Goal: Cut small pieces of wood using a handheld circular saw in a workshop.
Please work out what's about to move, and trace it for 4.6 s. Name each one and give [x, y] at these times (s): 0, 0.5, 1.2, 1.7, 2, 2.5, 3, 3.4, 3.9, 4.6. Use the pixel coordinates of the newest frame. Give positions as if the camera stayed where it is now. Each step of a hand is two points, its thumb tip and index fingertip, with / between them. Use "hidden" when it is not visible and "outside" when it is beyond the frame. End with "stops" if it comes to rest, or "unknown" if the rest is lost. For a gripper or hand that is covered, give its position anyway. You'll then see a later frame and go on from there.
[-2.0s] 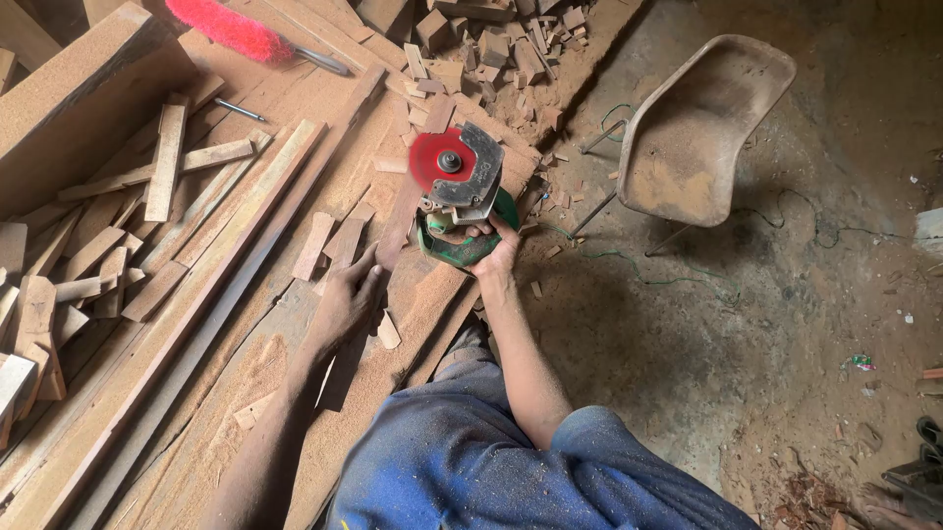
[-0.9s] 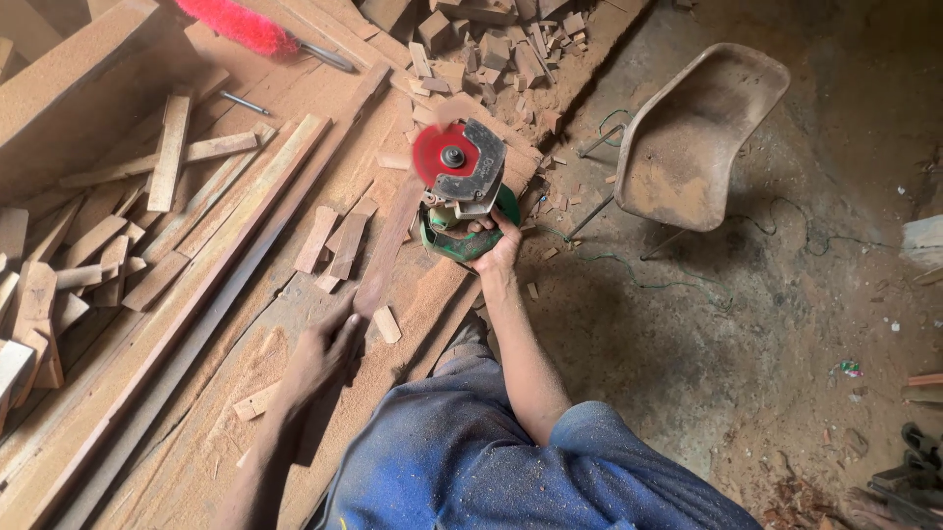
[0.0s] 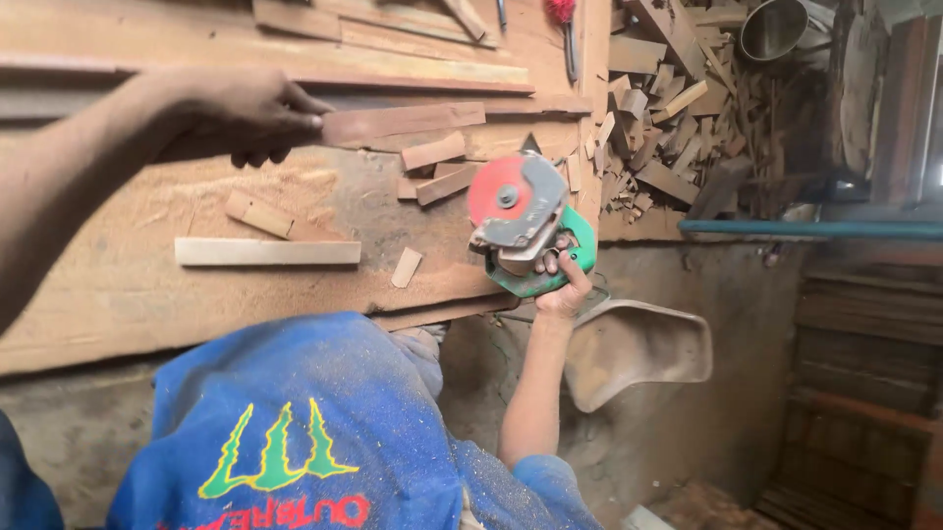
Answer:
green circular saw with red blade: [528, 224] [505, 211] [525, 209] [574, 240] [573, 230] [554, 228] [545, 231] [538, 231] [533, 234] [525, 237]
long reddish wood strip: [332, 130] [305, 129] [266, 167] [346, 213] [343, 222] [352, 231] [386, 229] [468, 241] [509, 218] [522, 218]
left hand: [330, 128]/[331, 120] [346, 122]/[335, 132] [334, 192]/[332, 196] [329, 244]/[340, 215] [305, 283]/[320, 265] [316, 280]/[318, 249] [348, 269]/[363, 245] [447, 253]/[457, 235] [489, 229]/[494, 216] [499, 226]/[504, 213]
right hand: [566, 255]/[570, 235] [537, 232]/[550, 200] [564, 230]/[571, 215] [588, 279]/[584, 273] [581, 270]/[575, 267] [565, 266]/[560, 260] [558, 269]/[555, 263] [549, 263]/[546, 258] [549, 266]/[542, 263] [535, 271]/[531, 266]

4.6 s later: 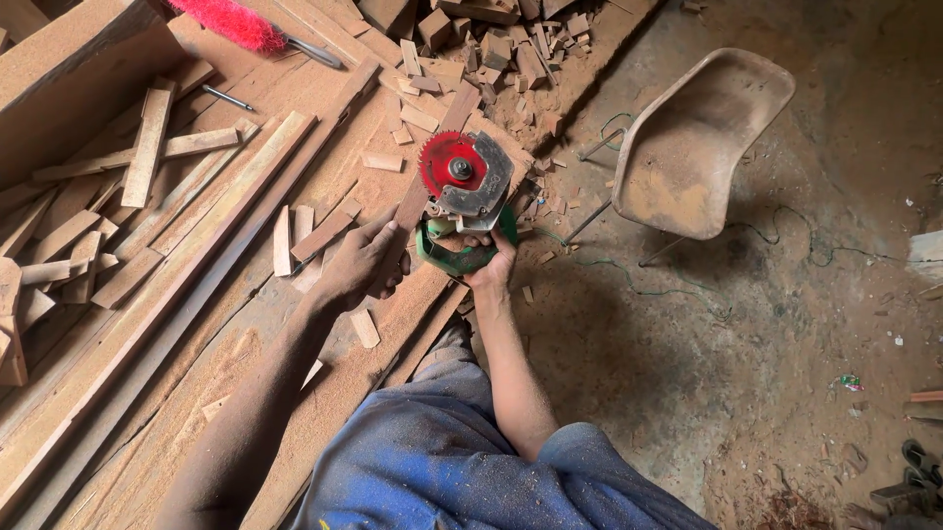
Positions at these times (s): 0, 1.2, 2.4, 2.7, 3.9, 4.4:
green circular saw with red blade: [466, 200] [463, 202] [455, 201] [453, 202] [444, 201] [445, 205]
long reddish wood strip: [415, 199] [408, 213] [398, 215] [394, 220] [354, 301] [335, 372]
left hand: [393, 223]/[404, 204] [388, 240]/[393, 220] [377, 249]/[381, 227] [372, 260]/[376, 235] [317, 369]/[324, 338] [288, 447]/[325, 428]
right hand: [495, 222]/[490, 221] [493, 220]/[489, 221] [484, 221]/[483, 220] [483, 221]/[481, 220] [477, 219]/[471, 220] [478, 220]/[472, 220]

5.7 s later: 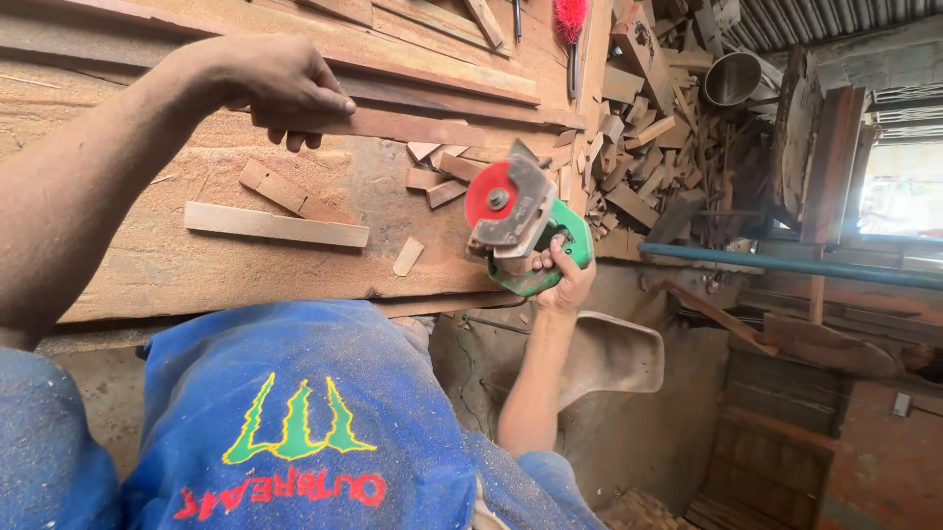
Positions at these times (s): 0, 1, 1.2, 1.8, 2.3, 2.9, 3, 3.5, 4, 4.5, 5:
green circular saw with red blade: [526, 224] [513, 214] [513, 211] [573, 226] [550, 221] [530, 174] [551, 175] [571, 172] [559, 173] [552, 172] [534, 164]
long reddish wood strip: [368, 124] [388, 135] [385, 140] [273, 107] [205, 140] stops
bunch of short wood pieces: [442, 169] [442, 169] [442, 169] [442, 169] [442, 169] [435, 112] [440, 99] [427, 100] [438, 114] [483, 138] [428, 135]
left hand: [349, 105]/[331, 127] [393, 123]/[374, 138] [396, 129]/[380, 145] [273, 121]/[279, 110] [394, 187]/[411, 119] [361, 120]/[358, 114] [358, 100]/[354, 89] [314, 119]/[316, 101] [350, 98]/[353, 97] [417, 127]/[420, 121] [372, 147]/[374, 109]
right hand: [556, 244]/[566, 230] [547, 225]/[559, 206] [548, 224]/[560, 209] [612, 245]/[603, 246] [584, 248]/[573, 249] [573, 190]/[564, 199] [590, 194]/[577, 199] [612, 191]/[600, 196] [599, 193]/[589, 197] [592, 194]/[578, 199] [576, 185]/[567, 190]

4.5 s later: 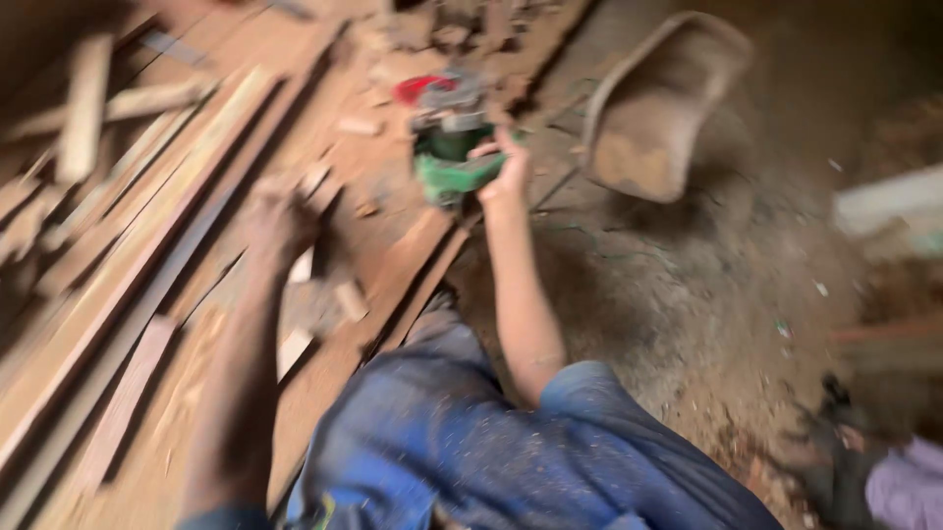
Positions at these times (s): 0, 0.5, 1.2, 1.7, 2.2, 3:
green circular saw with red blade: [452, 137] [429, 146] [431, 150] [438, 152] [441, 153] [503, 118]
bunch of short wood pieces: [309, 218] [288, 238] [312, 258] [274, 290] [189, 372] hidden
left hand: [304, 209]/[304, 201] [295, 248]/[270, 217] [302, 271]/[271, 228] [234, 302]/[218, 264] [139, 371]/[145, 331] unknown
right hand: [504, 124]/[495, 139] [481, 131]/[479, 140] [482, 133]/[479, 142] [488, 133]/[484, 143] [490, 134]/[488, 143] [548, 100]/[547, 109]

